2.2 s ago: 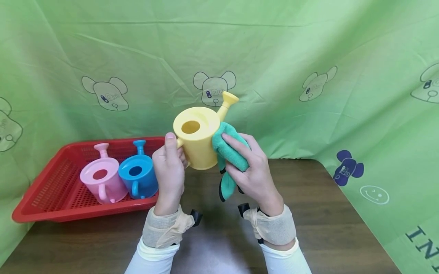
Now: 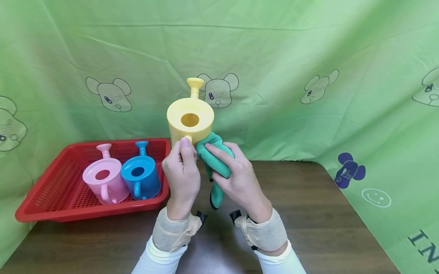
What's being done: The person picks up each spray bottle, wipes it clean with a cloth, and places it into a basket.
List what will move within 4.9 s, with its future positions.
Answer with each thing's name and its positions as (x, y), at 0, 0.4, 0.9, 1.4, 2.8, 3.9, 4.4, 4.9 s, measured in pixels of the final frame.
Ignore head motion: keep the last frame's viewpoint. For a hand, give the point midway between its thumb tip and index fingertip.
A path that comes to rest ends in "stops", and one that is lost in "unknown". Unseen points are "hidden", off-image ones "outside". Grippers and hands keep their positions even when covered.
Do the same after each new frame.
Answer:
yellow watering can: (191, 125) (183, 121) (176, 123) (180, 128) (196, 144) (195, 151) (184, 149) (184, 147)
green cleaning cloth: (215, 158) (213, 160) (214, 159) (223, 156) (239, 155) (243, 154) (245, 150) (254, 144)
left hand: (196, 149) (183, 147) (163, 151) (160, 153) (164, 151) (163, 151) (152, 149) (156, 152)
right hand: (214, 159) (212, 160) (214, 160) (224, 156) (239, 147) (246, 145) (251, 141) (258, 138)

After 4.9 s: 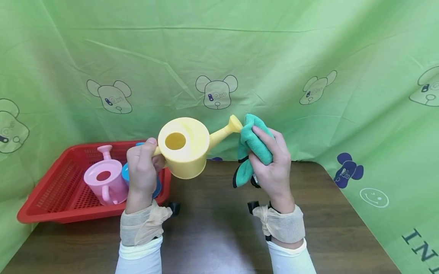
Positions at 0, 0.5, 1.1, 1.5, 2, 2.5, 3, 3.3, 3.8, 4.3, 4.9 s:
yellow watering can: (185, 148) (187, 150) (187, 157) (181, 154) (181, 150) (181, 156) (184, 162) (179, 163) (194, 169) (190, 164) (193, 171)
green cleaning cloth: (253, 145) (255, 145) (257, 145) (255, 146) (251, 148) (254, 146) (240, 151) (243, 147) (234, 158) (231, 154) (231, 155)
left hand: (156, 153) (157, 159) (155, 161) (148, 158) (147, 158) (149, 160) (149, 161) (146, 161) (164, 164) (160, 160) (165, 161)
right hand: (257, 139) (258, 141) (259, 140) (257, 141) (253, 143) (255, 141) (246, 150) (249, 149) (237, 160) (232, 157) (231, 156)

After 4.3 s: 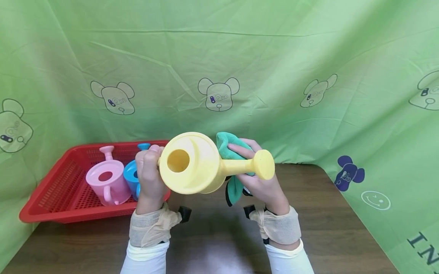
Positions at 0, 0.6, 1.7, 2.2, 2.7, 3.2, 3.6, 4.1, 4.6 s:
yellow watering can: (193, 164) (196, 171) (181, 143) (178, 140) (179, 138) (188, 138) (185, 140) (172, 139) (164, 136)
green cleaning cloth: (233, 155) (233, 155) (231, 161) (228, 160) (227, 159) (234, 156) (232, 156) (222, 165) (215, 172)
left hand: (163, 159) (168, 161) (150, 149) (153, 153) (155, 154) (162, 151) (165, 150) (156, 152) (149, 155)
right hand: (234, 158) (233, 156) (231, 158) (227, 158) (227, 158) (236, 150) (232, 152) (220, 163) (215, 171)

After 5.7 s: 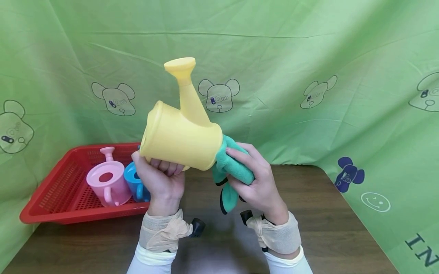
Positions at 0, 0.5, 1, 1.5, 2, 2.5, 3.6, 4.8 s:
yellow watering can: (182, 138) (185, 140) (185, 139) (190, 139) (185, 138) (195, 152) (204, 167) (179, 143)
green cleaning cloth: (231, 164) (236, 159) (229, 161) (226, 164) (225, 163) (232, 159) (224, 164) (218, 169)
left hand: (157, 159) (156, 156) (162, 154) (168, 158) (181, 161) (192, 167) (196, 165) (148, 153)
right hand: (231, 163) (237, 156) (230, 161) (226, 164) (227, 160) (233, 155) (224, 165) (220, 171)

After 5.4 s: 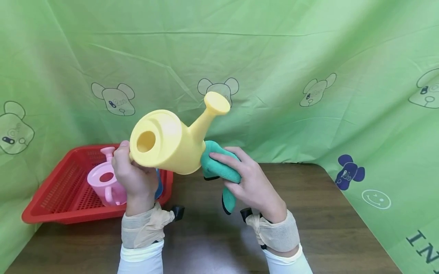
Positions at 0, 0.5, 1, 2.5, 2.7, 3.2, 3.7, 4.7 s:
yellow watering can: (168, 142) (168, 163) (189, 185) (228, 216) (219, 212) (207, 199) (196, 185) (181, 163)
green cleaning cloth: (220, 166) (224, 176) (232, 165) (233, 171) (235, 168) (242, 171) (244, 176) (249, 184)
left hand: (132, 150) (132, 161) (161, 164) (207, 187) (197, 182) (181, 173) (172, 166) (145, 155)
right hand: (223, 167) (228, 168) (234, 166) (233, 178) (235, 172) (243, 172) (242, 183) (244, 175)

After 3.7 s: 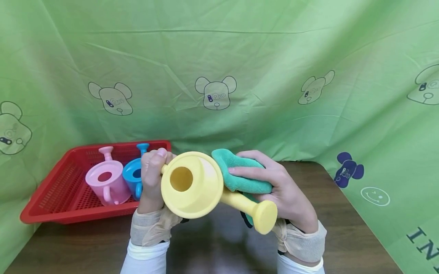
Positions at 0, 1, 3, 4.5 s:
yellow watering can: (193, 184) (178, 162) (57, 178) hidden
green cleaning cloth: (241, 174) (247, 183) (234, 171) (276, 160)
left hand: (168, 165) (142, 154) (29, 177) unknown
right hand: (239, 182) (241, 173) (235, 169) (278, 154)

